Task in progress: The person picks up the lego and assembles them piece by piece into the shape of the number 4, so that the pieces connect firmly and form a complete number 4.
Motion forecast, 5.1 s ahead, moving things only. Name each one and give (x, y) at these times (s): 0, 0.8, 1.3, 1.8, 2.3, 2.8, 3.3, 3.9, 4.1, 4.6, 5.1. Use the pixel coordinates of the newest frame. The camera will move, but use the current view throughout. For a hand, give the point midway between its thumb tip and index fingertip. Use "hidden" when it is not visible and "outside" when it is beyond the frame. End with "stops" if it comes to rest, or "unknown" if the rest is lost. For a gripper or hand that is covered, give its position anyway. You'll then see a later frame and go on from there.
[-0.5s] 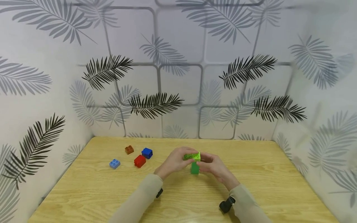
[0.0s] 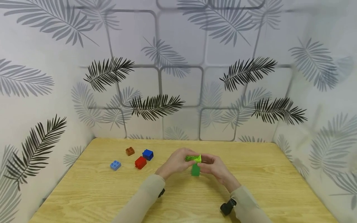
dark blue lego brick: (148, 155) (148, 155) (148, 155) (148, 155) (148, 155) (148, 155) (150, 155) (154, 151) (154, 149) (159, 146) (167, 144)
left hand: (197, 155) (194, 155) (187, 155) (174, 153) (161, 147) (154, 150) (155, 151) (158, 145) (158, 144) (163, 141) (171, 138)

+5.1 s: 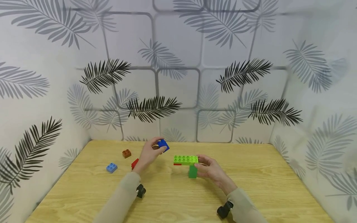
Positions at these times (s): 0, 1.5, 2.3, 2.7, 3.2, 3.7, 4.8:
dark blue lego brick: (163, 146) (190, 154) (194, 156) stops
left hand: (167, 140) (192, 149) (195, 151) (197, 153) (196, 154) (196, 154) (172, 150)
right hand: (194, 156) (194, 156) (194, 156) (195, 155) (196, 151) (192, 149) (190, 148)

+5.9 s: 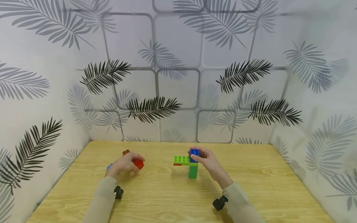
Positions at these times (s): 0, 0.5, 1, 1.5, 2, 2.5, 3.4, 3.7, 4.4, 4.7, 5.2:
red lego brick: (138, 164) (141, 163) (145, 158) (149, 150) (161, 151) (170, 150) (177, 155) stops
left hand: (146, 161) (147, 159) (151, 152) (157, 145) (167, 148) (175, 145) (182, 150) (182, 153) (182, 153) (181, 154) (179, 150)

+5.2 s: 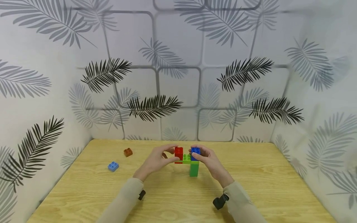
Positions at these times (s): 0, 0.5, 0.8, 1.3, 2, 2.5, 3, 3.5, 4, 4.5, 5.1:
brown lego brick: (128, 152) (128, 152) (128, 152) hidden hidden hidden (139, 155) (145, 157) (150, 149) (152, 148) (163, 140)
left hand: (180, 149) (165, 144) (156, 143) (141, 143) (136, 143) (139, 147) (146, 152) (151, 152) (155, 146) (159, 145) (169, 137)

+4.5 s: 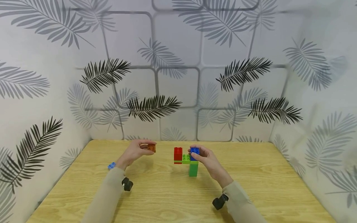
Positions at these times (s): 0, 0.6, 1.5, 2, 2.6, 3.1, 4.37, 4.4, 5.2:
brown lego brick: (152, 148) (163, 141) (179, 141) (188, 145) (194, 147) (196, 148) stops
left hand: (158, 145) (168, 137) (183, 138) (190, 142) (194, 143) (196, 145) (193, 146) (192, 145) (169, 139)

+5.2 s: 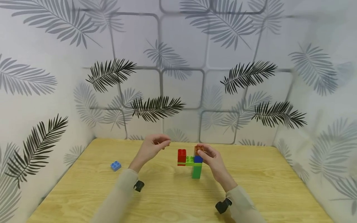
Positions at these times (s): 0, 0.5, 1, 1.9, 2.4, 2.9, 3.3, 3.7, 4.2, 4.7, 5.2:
light blue lego brick: (115, 166) (115, 166) (115, 166) (117, 166) (118, 167) (130, 163) (140, 155) (147, 146) (161, 146) (174, 147) (180, 147)
left hand: (172, 139) (158, 143) (142, 151) (126, 161) (126, 164) (139, 159) (148, 150) (154, 143) (165, 142) (176, 144) (181, 146)

